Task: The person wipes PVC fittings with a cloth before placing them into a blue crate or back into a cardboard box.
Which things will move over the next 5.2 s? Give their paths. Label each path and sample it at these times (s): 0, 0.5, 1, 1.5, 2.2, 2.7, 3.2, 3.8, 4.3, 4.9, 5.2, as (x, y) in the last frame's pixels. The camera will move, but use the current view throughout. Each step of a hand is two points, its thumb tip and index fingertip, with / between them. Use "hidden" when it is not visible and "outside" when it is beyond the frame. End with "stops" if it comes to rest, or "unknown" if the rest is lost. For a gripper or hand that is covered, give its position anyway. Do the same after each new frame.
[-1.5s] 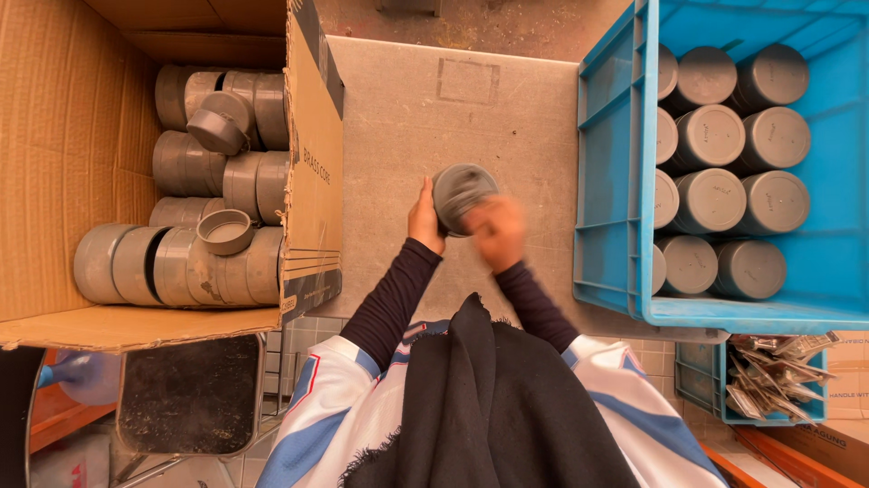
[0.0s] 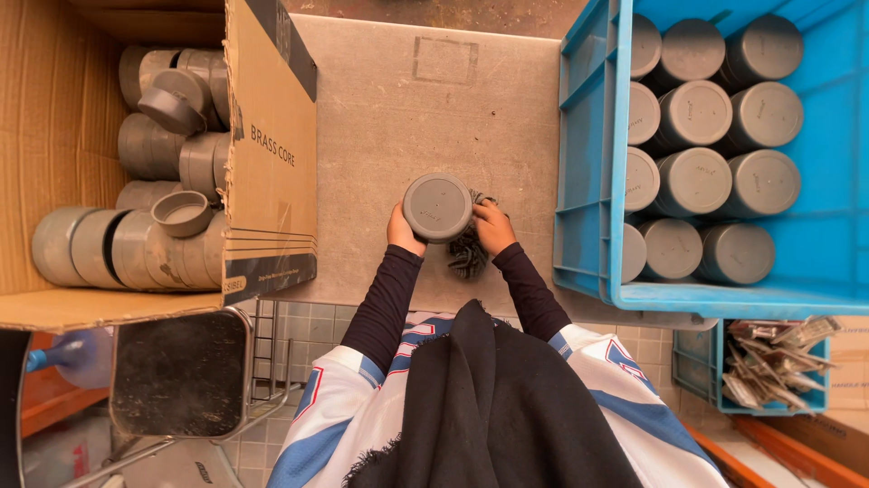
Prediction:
gray PVC end cap: (437, 207) (454, 204) (498, 196) (733, 223) (695, 248) (685, 247) (690, 249) (686, 234) stops
gray checkered cloth: (468, 247) (471, 218) stops
left hand: (406, 198)/(418, 198) (414, 176)/(427, 175) (460, 172)/(473, 163) (677, 272)/(732, 175) (673, 288)/(690, 217) (661, 284)/(673, 218) (662, 289)/(673, 216) (651, 244)/(688, 181) (463, 205)/(465, 148) (125, 86)/(56, 41) (134, 109)/(63, 71)
right hand: (466, 214)/(459, 201) (441, 253)/(491, 195) (468, 246)/(543, 178) (692, 271)/(806, 211) (695, 291)/(712, 223) (698, 287)/(708, 227) (706, 285)/(716, 227) (707, 240)/(752, 207) (460, 192)/(479, 157) (125, 71)/outside (99, 114)/(79, 10)

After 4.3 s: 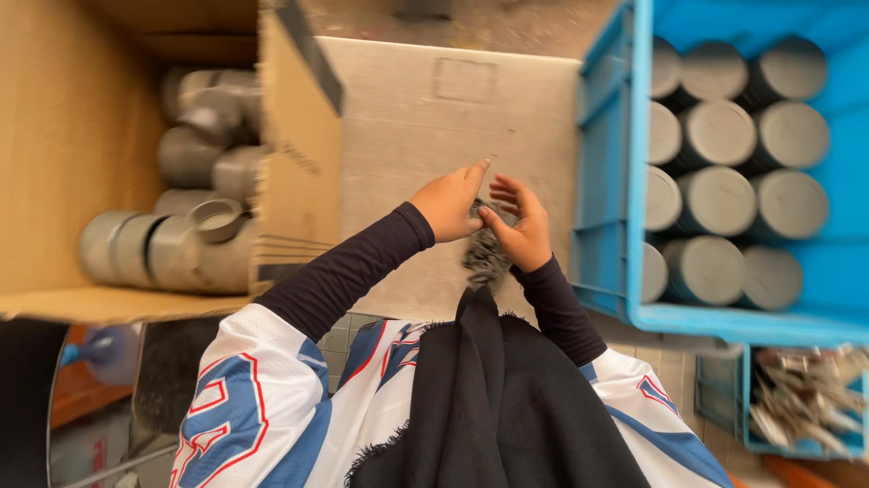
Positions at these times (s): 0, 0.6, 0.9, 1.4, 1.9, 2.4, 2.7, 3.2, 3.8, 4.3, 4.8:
gray PVC end cap: (197, 85) (197, 85) (196, 94) (220, 105) (152, 79) (217, 27) (376, 20) (449, 205) (436, 242) (426, 244) (437, 240)
gray checkered cloth: (486, 252) (486, 252) (486, 252) (486, 252) (486, 252) (486, 252) (486, 252) (486, 252) (486, 252) (447, 215) (436, 248)
left hand: (483, 228)/(487, 174) (179, 116)/(122, 76) (184, 135)/(124, 100) (206, 155)/(150, 119) (149, 118)/(71, 64) (231, 97)/outside (385, 107)/outside (449, 252)/(431, 177) (439, 286)/(417, 214) (440, 273)/(416, 209) (432, 266)/(411, 208)
right hand: (481, 216)/(499, 183) (181, 104)/(175, 27) (153, 139)/(143, 48) (191, 151)/(197, 91) (141, 121)/(112, 56) (214, 98)/outside (372, 102)/outside (436, 250)/(463, 173) (461, 277)/(468, 215) (413, 234)/(426, 194) (415, 276)/(404, 267)

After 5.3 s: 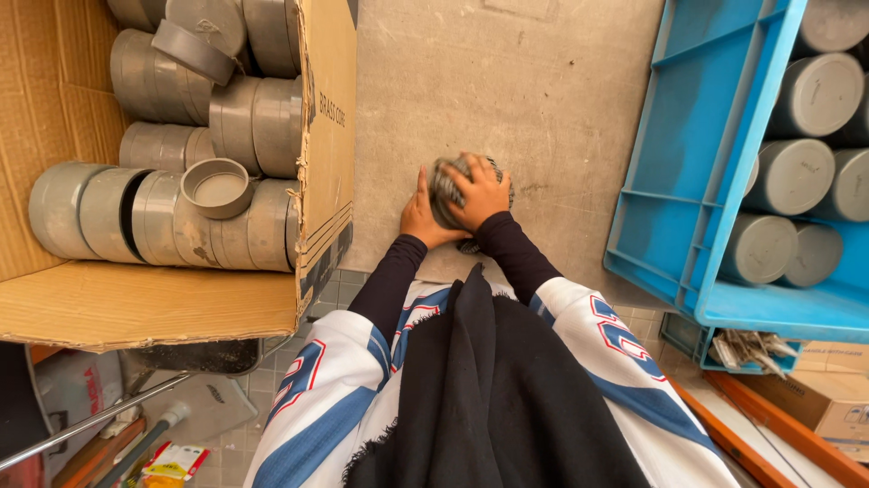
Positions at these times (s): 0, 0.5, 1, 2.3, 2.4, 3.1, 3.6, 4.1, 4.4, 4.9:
gray PVC end cap: (458, 197) (463, 197) (464, 198) (484, 180) (491, 181) (500, 183) (493, 183) (498, 168) (491, 160) (513, 135)
gray checkered cloth: (466, 180) (481, 189) (464, 162) (511, 178) (517, 184) (518, 190) (504, 162) (495, 182) (533, 131) (473, 197)
left hand: (479, 238)/(424, 161) (479, 231)/(459, 169) (483, 235)/(452, 169) (482, 223)/(493, 146) (491, 229)/(492, 147) (507, 201)/(493, 172) (497, 193)/(491, 160) (484, 190)/(485, 148) (497, 172)/(472, 145) (492, 151)/(478, 127)
right hand: (438, 200)/(434, 163) (456, 226)/(459, 179) (450, 178)/(447, 136) (509, 146)/(529, 121) (531, 146)/(548, 141) (526, 166)/(529, 150) (494, 172)/(500, 148) (512, 165)/(512, 157) (518, 154)/(519, 143) (496, 152)/(493, 141)

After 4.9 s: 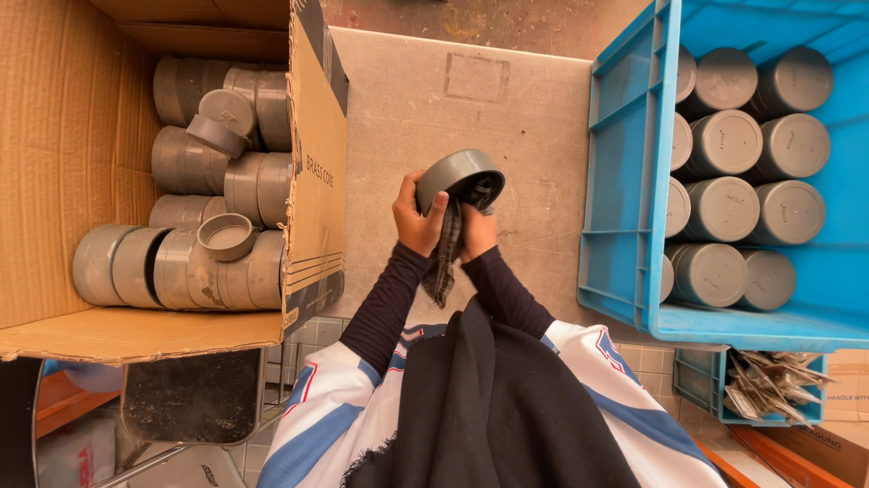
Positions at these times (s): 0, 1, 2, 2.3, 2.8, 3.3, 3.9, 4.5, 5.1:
gray PVC end cap: (460, 183) (461, 179) (462, 205) (471, 206) (456, 202) (459, 215) (470, 226) (463, 205) (452, 202)
gray checkered cloth: (447, 244) (507, 156) (446, 208) (448, 215) (458, 217) (481, 206) (511, 231) (434, 221) (424, 214)
left hand: (443, 195)/(434, 180) (451, 187)/(441, 179) (430, 190)/(438, 205) (440, 188)/(445, 209) (434, 183)/(435, 199) (455, 195)/(442, 210) (441, 181)/(474, 186) (424, 198)/(444, 198) (424, 206)/(440, 197)
right hand: (456, 201)/(454, 194) (482, 192)/(483, 178) (431, 239)/(425, 230) (440, 229)/(452, 234) (444, 244)/(458, 241) (471, 244)/(486, 237) (503, 220)/(488, 206) (428, 258)/(434, 241) (409, 244)/(414, 221)

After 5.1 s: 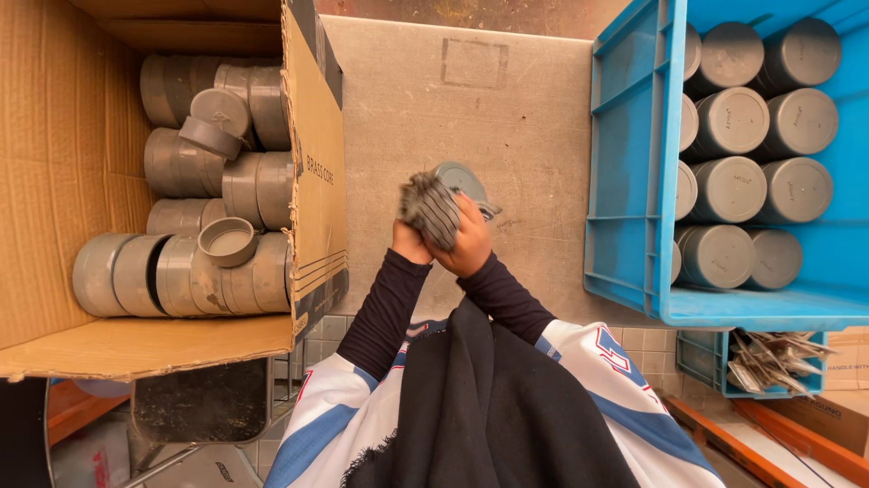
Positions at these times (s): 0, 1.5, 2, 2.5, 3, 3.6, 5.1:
gray PVC end cap: (458, 192) (497, 219) (508, 210) (512, 195) (518, 243) (519, 253) (626, 201)
gray checkered cloth: (430, 207) (502, 180) (485, 205) (475, 196) (534, 202) (559, 236) (531, 248)
left hand: (429, 199)/(444, 188) (484, 216)/(483, 237) (501, 213)/(508, 192) (497, 199)/(512, 187) (496, 213)/(512, 223) (501, 226)/(506, 232) (638, 270)/(605, 162)
right hand: (416, 239)/(420, 214) (514, 167)/(502, 164) (508, 236)/(498, 212) (495, 247)/(490, 234) (529, 220)/(536, 208) (572, 206)/(540, 210) (597, 251)/(686, 190)

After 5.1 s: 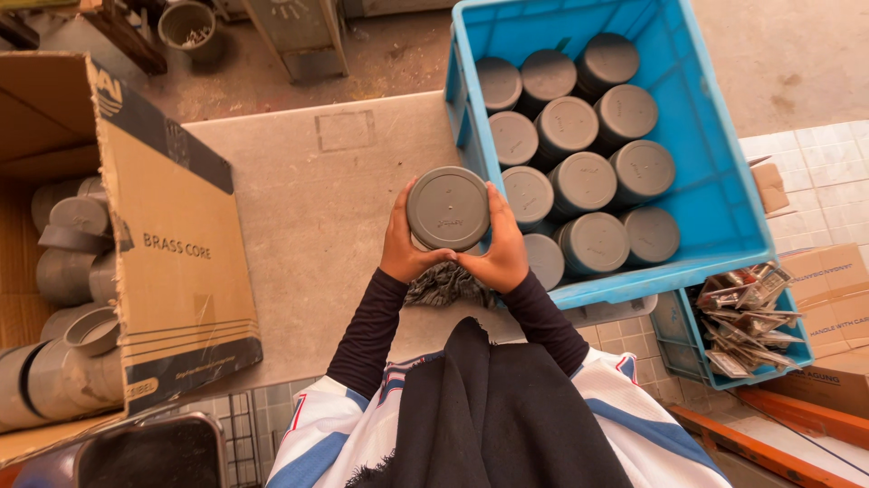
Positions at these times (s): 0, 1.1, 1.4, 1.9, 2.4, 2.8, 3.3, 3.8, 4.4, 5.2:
gray PVC end cap: (448, 209) (509, 54) (503, 54) stops
gray PVC end cap: outside outside outside outside outside outside outside outside outside (304, 198)
left hand: (469, 266)/(415, 180) (480, 75)/(486, 31) (476, 59)/(485, 34) (515, 60)/(486, 3) (370, 133)/(330, 77) (114, 199)/(75, 166) (58, 359)/(23, 334) outside outside (316, 188)/(312, 200)
right hand: (443, 259)/(493, 188) (498, 90)/(535, 26) (493, 85)/(527, 29) (495, 88)/(548, 25) (377, 103)/(398, 59) (168, 180)/(163, 139) outside outside outside (313, 233)/(319, 138)

